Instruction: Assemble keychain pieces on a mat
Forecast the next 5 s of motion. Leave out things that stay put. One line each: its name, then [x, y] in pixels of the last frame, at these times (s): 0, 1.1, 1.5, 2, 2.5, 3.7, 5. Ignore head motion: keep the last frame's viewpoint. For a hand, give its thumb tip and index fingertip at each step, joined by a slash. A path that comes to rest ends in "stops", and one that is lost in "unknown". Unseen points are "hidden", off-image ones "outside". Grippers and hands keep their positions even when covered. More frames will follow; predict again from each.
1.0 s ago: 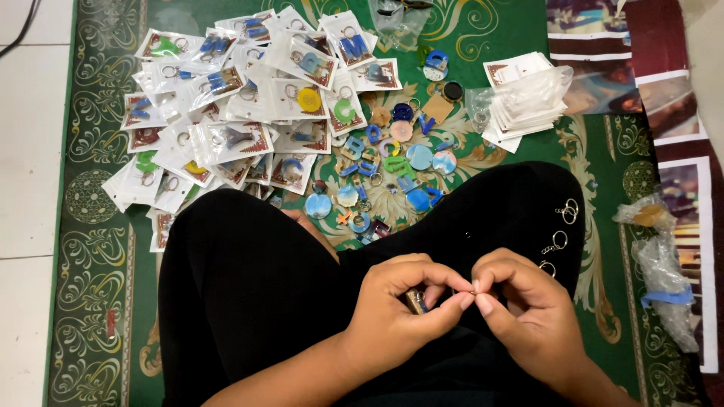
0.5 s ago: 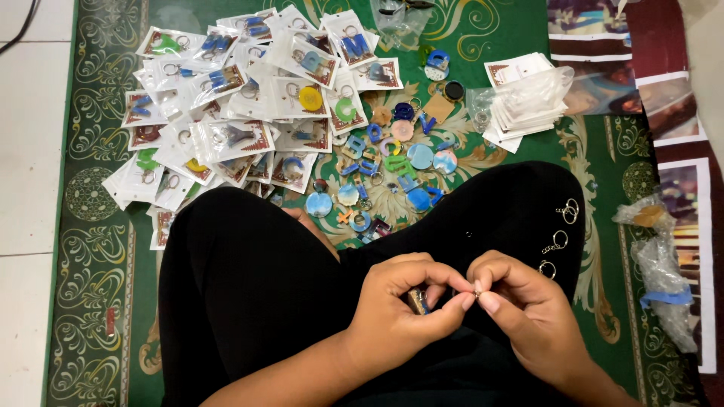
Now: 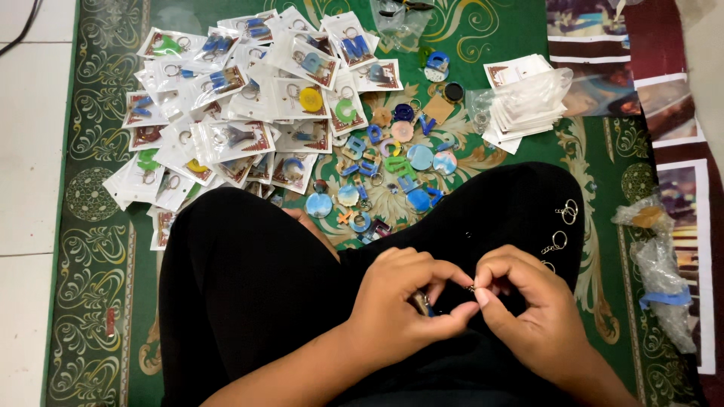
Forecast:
dark blue and gold keychain charm: [422, 303] [413, 289] [412, 290] [415, 294] [418, 290] hidden [430, 316]
left hand: [478, 307]/[469, 289] [462, 286]/[457, 288] [462, 285]/[464, 283] [466, 291]/[464, 288] [467, 291]/[468, 296] [449, 290]/[468, 293] [468, 303]/[462, 300]
right hand: [479, 289]/[480, 294] [473, 283]/[463, 271] [468, 292]/[465, 279] [477, 283]/[474, 286] [480, 289]/[478, 293] stops

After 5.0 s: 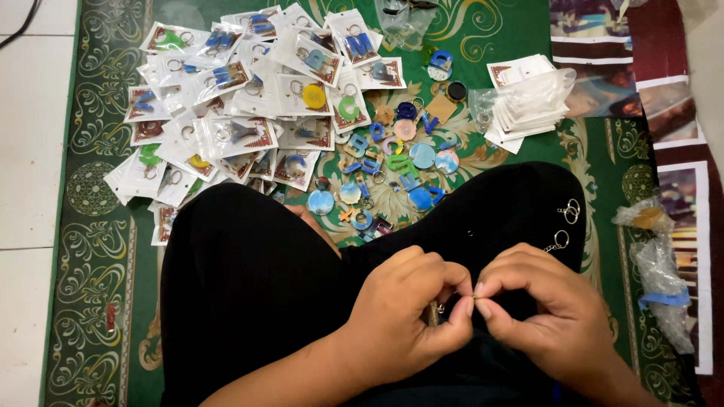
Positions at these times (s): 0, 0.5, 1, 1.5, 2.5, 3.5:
dark blue and gold keychain charm: [433, 313] hidden hidden hidden [447, 339] hidden
small metal jump ring: [474, 297] [480, 304] [480, 310] [482, 316] [484, 322] hidden
left hand: [472, 301]/[466, 298] [476, 310]/[469, 304] [475, 314]/[464, 313] [476, 316]/[458, 318] [477, 326]/[459, 332] [495, 342]/[471, 344]
right hand: [474, 299]/[480, 297] [484, 304]/[489, 303] [485, 313]/[488, 312] [487, 319]/[489, 314] [487, 326]/[491, 323] [501, 349]/[504, 336]

